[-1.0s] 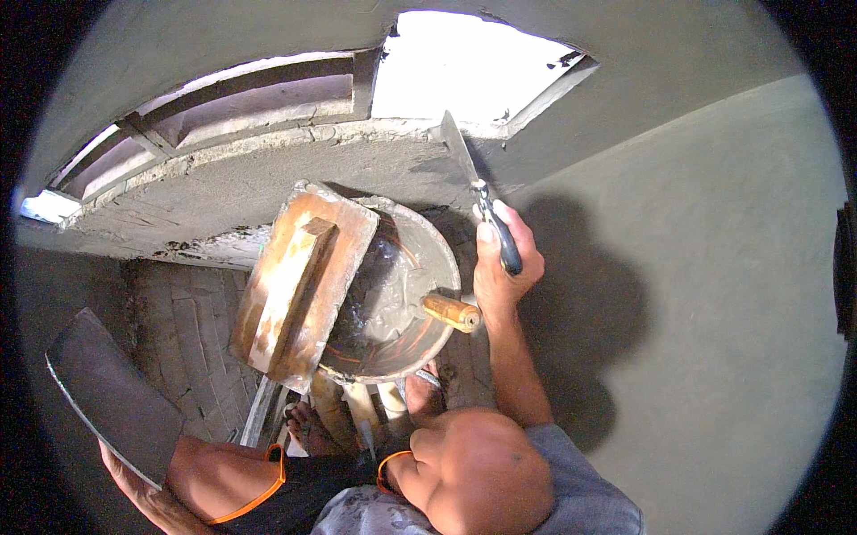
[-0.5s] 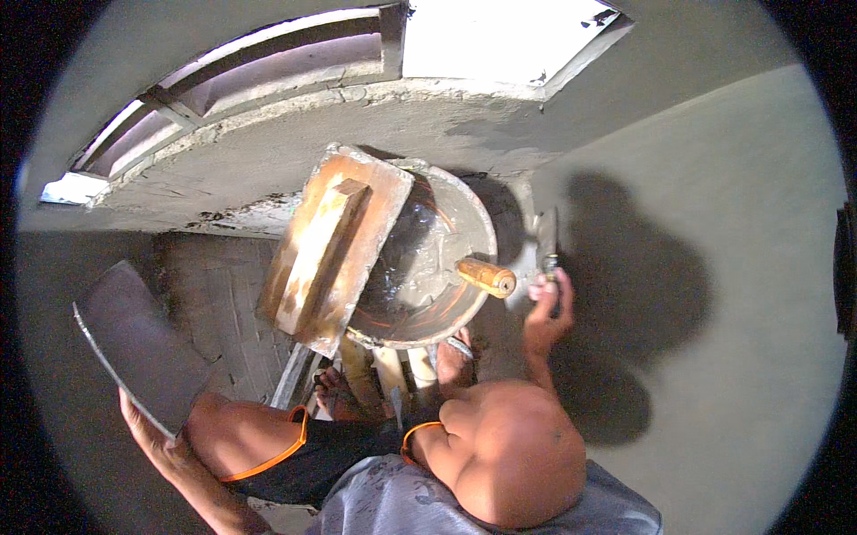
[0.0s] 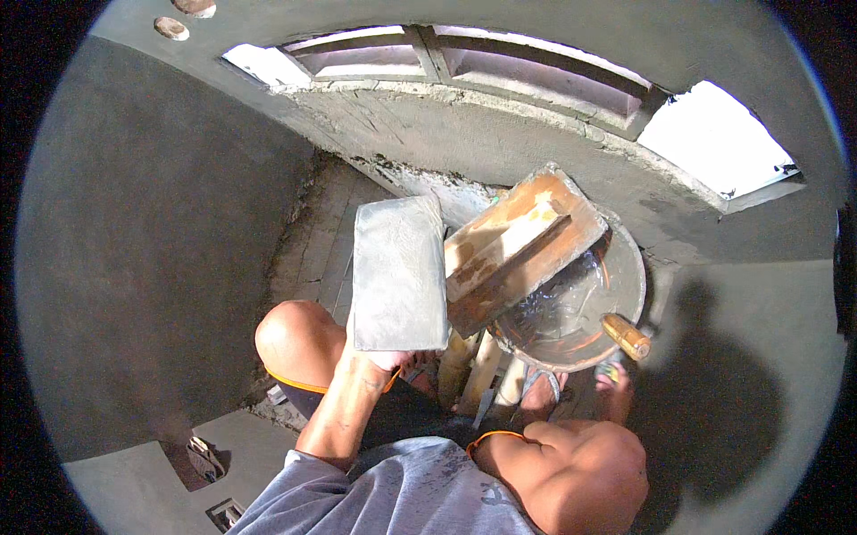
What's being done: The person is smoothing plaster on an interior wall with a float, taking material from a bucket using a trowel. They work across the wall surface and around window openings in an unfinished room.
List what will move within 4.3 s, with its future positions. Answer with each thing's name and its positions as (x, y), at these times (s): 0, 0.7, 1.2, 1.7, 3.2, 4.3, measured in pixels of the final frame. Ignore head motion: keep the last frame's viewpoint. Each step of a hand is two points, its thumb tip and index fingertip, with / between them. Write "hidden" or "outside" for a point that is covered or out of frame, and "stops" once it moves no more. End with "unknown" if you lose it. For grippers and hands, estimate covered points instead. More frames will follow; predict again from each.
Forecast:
putty knife with black handle: (611, 368) (522, 363) (634, 256) (555, 342) hidden hidden
grey float with wooden block handle: (399, 274) (452, 265) (462, 336) (455, 320) (592, 264) (759, 208)
left hand: (377, 270)/(400, 258) (461, 257)/(512, 255) (453, 296)/(512, 303) (427, 355)/(449, 275) (570, 261)/(565, 223) (755, 218)/(742, 153)
right hand: (634, 381)/(638, 375) (553, 388)/(566, 343) (634, 291)/(641, 262) (592, 374)/(605, 332) unknown

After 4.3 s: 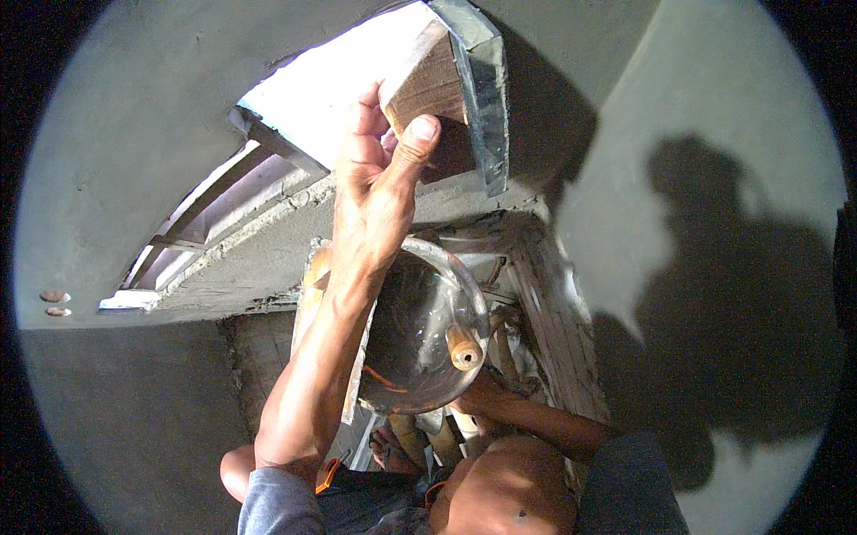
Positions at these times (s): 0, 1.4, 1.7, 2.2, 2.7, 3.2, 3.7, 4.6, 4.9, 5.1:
grey float with wooden block handle: (453, 96) (470, 177) (469, 187) (478, 237) (516, 224) (546, 171) (576, 143) (571, 116) (538, 23) (570, 145)
left hand: (433, 122)/(386, 74) (460, 189)/(430, 153) (463, 195)/(448, 167) (467, 233)/(460, 215) (514, 232)/(478, 222) (564, 282)/(523, 241) (171, 412)/(171, 401) (181, 452)/(182, 447) (174, 440)/(175, 433) (183, 449)/(183, 441)

